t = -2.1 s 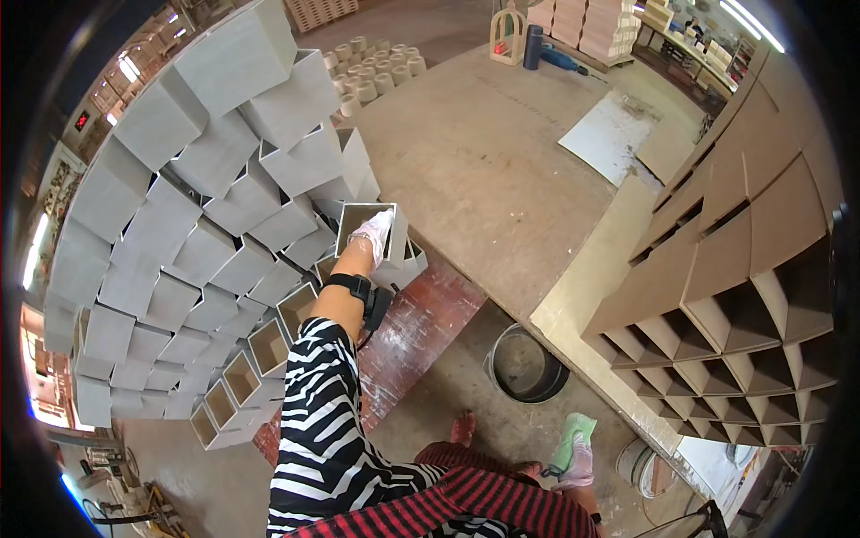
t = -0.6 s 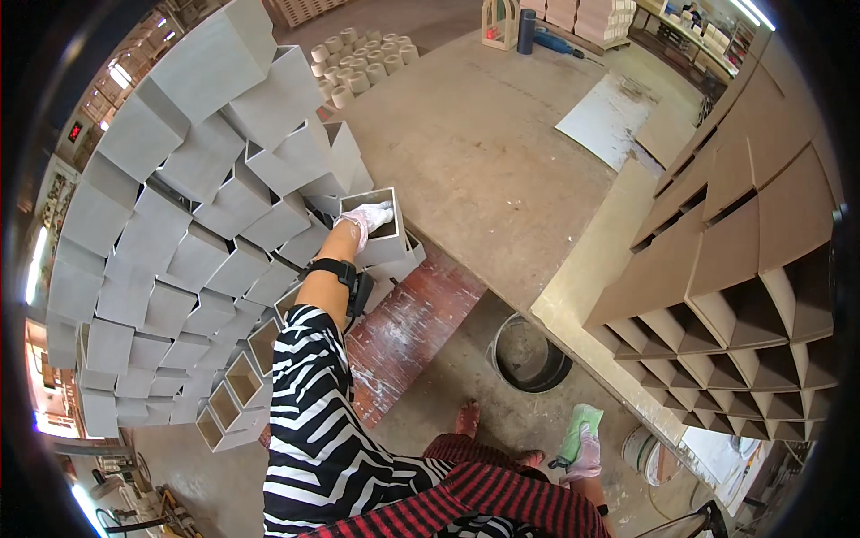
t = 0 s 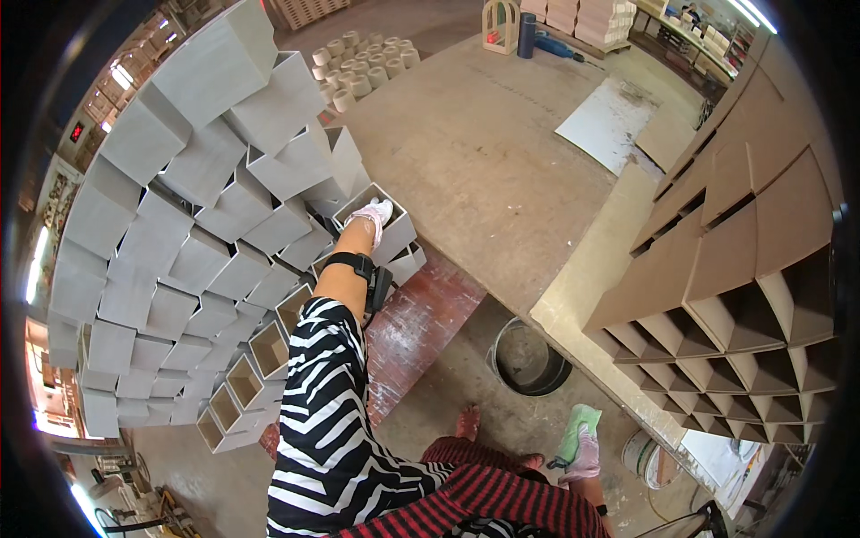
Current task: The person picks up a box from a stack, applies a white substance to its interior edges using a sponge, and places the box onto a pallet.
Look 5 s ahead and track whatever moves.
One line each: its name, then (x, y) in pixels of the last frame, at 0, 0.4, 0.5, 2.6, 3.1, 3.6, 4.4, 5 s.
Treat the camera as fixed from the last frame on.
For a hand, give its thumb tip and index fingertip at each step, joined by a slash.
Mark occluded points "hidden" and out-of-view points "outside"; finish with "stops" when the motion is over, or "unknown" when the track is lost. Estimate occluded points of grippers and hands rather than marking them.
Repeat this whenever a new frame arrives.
brown open fiberboard box: hidden hidden hidden hidden hidden hidden (739, 436) (726, 448)
green sponge: hidden hidden hidden hidden hidden hidden (737, 485) (743, 434)
left hand: (386, 204)/(376, 202) (392, 207)/(385, 216) (397, 213)/(389, 216) unknown

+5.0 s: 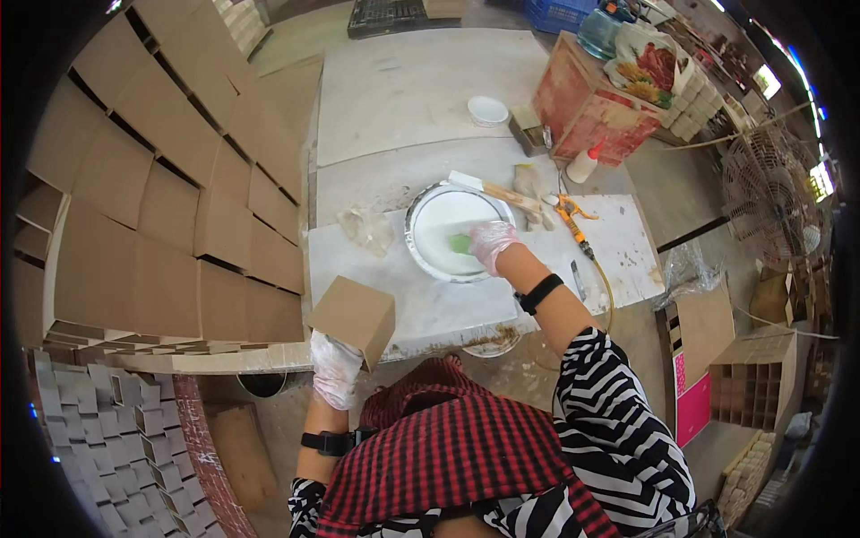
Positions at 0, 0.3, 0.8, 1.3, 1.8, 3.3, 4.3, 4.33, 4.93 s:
brown open fiberboard box: (352, 321) (368, 309) (378, 305) (373, 321) (384, 318) (391, 316) (404, 309) (403, 310) (390, 314)
green sponge: (462, 243) (485, 234) (410, 288) (387, 313) (351, 303) (374, 357) (359, 295) (360, 291) (387, 299)
left hand: (353, 320)/(360, 305) (339, 296)/(362, 287) (336, 285)/(363, 278) (330, 303)/(349, 313) (339, 306)/(355, 315) (346, 288)/(363, 307) (354, 287)/(370, 297) (354, 287)/(369, 298) (344, 290)/(355, 307)
right hand: (486, 256)/(479, 245) (483, 234)/(482, 230) (405, 290)/(405, 274) (399, 324)/(384, 306) (367, 325)/(345, 307) (390, 358)/(362, 355) (365, 295)/(349, 286) (367, 293)/(352, 282) (400, 310)/(382, 293)

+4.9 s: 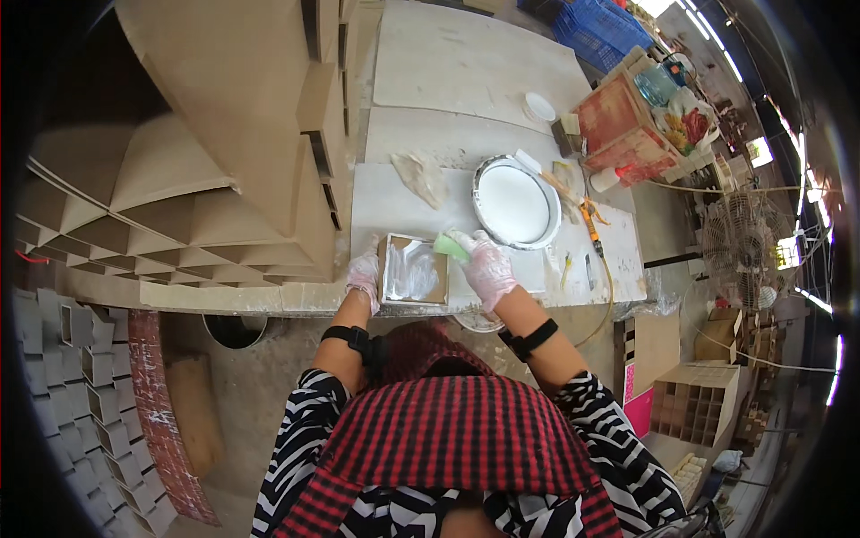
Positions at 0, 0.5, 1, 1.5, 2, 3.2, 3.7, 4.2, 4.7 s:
brown open fiberboard box: (413, 270) (415, 272) (415, 278) (416, 284) (416, 284) (428, 270) (428, 275) (431, 275) (424, 266)
green sponge: (450, 249) (449, 307) (412, 308) (422, 313) (419, 312) (451, 254) (456, 271) (458, 308) (428, 253)
right hand: (460, 263)/(446, 243) (452, 317)/(439, 295) (422, 309)/(416, 299) (429, 313)/(426, 305) (421, 312)/(418, 304) (456, 260)/(469, 252) (463, 284)/(466, 271) (461, 302)/(457, 290) (451, 256)/(435, 246)

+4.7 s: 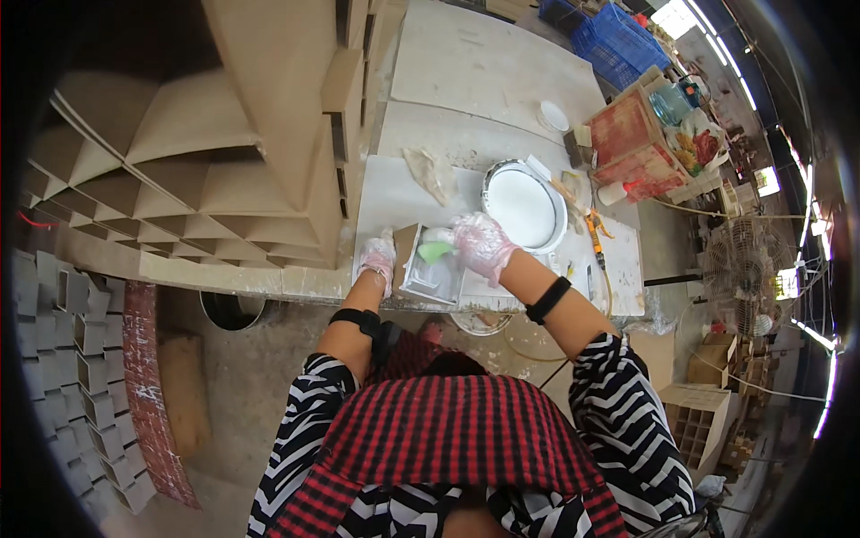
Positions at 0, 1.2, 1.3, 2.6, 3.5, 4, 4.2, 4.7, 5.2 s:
brown open fiberboard box: (427, 264) (436, 264) (437, 264) (427, 266) (418, 271) (415, 275) (416, 279) (416, 282) (410, 285)
green sponge: (434, 249) (462, 261) (468, 264) (464, 258) (432, 251) (420, 254) (417, 253) (415, 257) (415, 297)
left hand: (387, 227)/(383, 246) (400, 223)/(394, 239) (402, 223)/(395, 239) (391, 227)/(385, 246) (386, 255)/(386, 263) (386, 256)/(383, 261) (389, 256)/(384, 258) (394, 261)/(388, 255) (374, 263)/(373, 268)
right hand: (456, 253)/(441, 242) (502, 279)/(487, 260) (499, 279)/(487, 261) (468, 266)/(474, 248) (431, 247)/(434, 231) (429, 259)/(419, 236) (425, 260)/(412, 241) (424, 265)/(413, 249) (428, 303)/(411, 287)

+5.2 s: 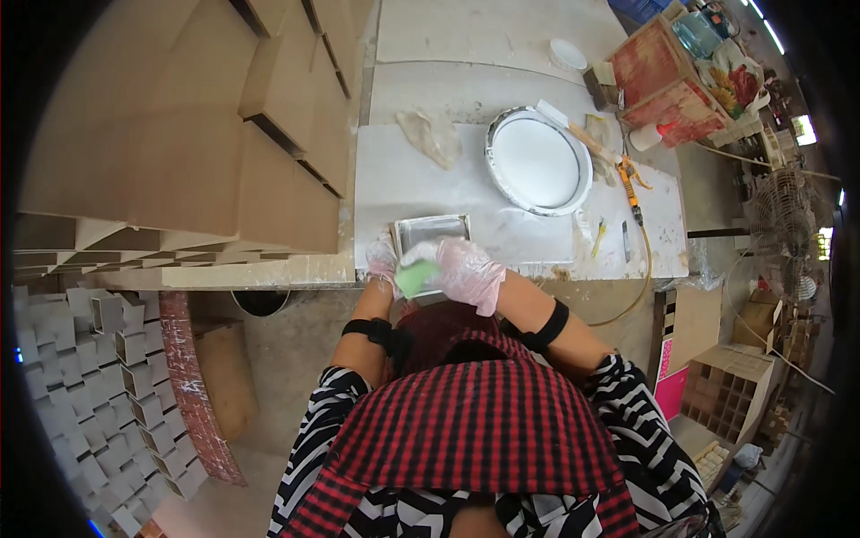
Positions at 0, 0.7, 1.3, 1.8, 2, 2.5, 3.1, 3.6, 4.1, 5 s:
brown open fiberboard box: (430, 253) (430, 249) (438, 245) (441, 242) (444, 240) (445, 239) (450, 234) (455, 233) stops
green sponge: (415, 277) (429, 279) (426, 262) (425, 270) (475, 264) (462, 243) (463, 221) (485, 226) (501, 238) (504, 236)
left hand: (389, 235)/(390, 238) (383, 228)/(387, 236) (388, 225)/(394, 236) (388, 224)/(397, 238) (390, 221)/(399, 236) (394, 218)/(399, 236) (395, 216)/(404, 230) (403, 201)/(407, 221) (411, 199)/(414, 220) (409, 197)/(410, 220)
right hand: (430, 282)/(410, 267) (437, 282)/(414, 274) (443, 267)/(413, 260) (456, 263)/(431, 264) (489, 253)/(462, 255) (485, 243)/(471, 229) (494, 228)/(493, 223) (505, 223)/(508, 225) (523, 238)/(521, 231) (511, 247)/(495, 233)

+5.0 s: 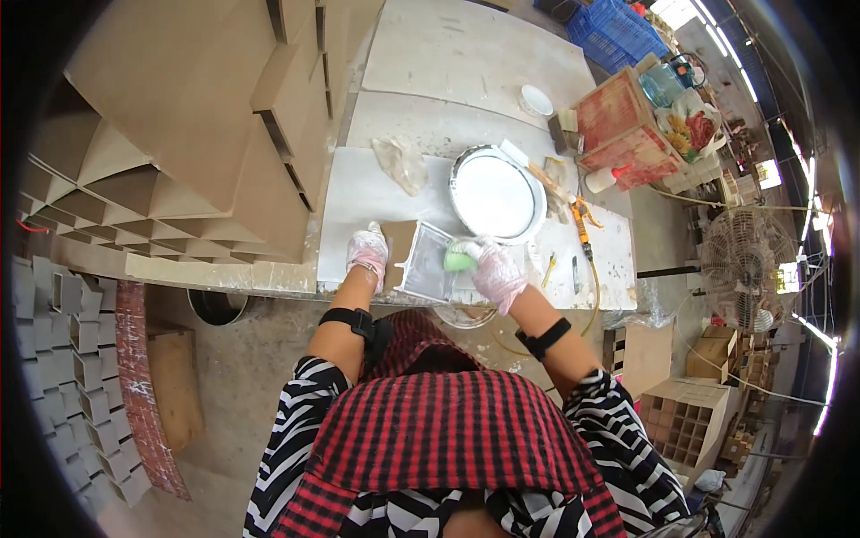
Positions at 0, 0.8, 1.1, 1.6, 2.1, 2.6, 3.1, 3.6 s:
brown open fiberboard box: (417, 260) (378, 247) (358, 224) (361, 232) (371, 229) (373, 226) (369, 226) (363, 225)
green sponge: (460, 260) (475, 262) (463, 257) (398, 202) (399, 265) (334, 257) (364, 263) (363, 228)
left hand: (373, 219)/(371, 241) (339, 213)/(352, 231) (380, 213)/(380, 219) (363, 274)/(354, 243) (374, 269)/(366, 255) (353, 256)/(332, 228) (357, 260)/(334, 223) (396, 281)/(394, 252)
right hand: (466, 270)/(451, 256) (472, 261)/(468, 240) (462, 254)/(460, 234) (402, 218)/(403, 193) (408, 273)/(399, 249) (361, 266)/(340, 252) (401, 285)/(365, 259) (379, 230)/(363, 230)

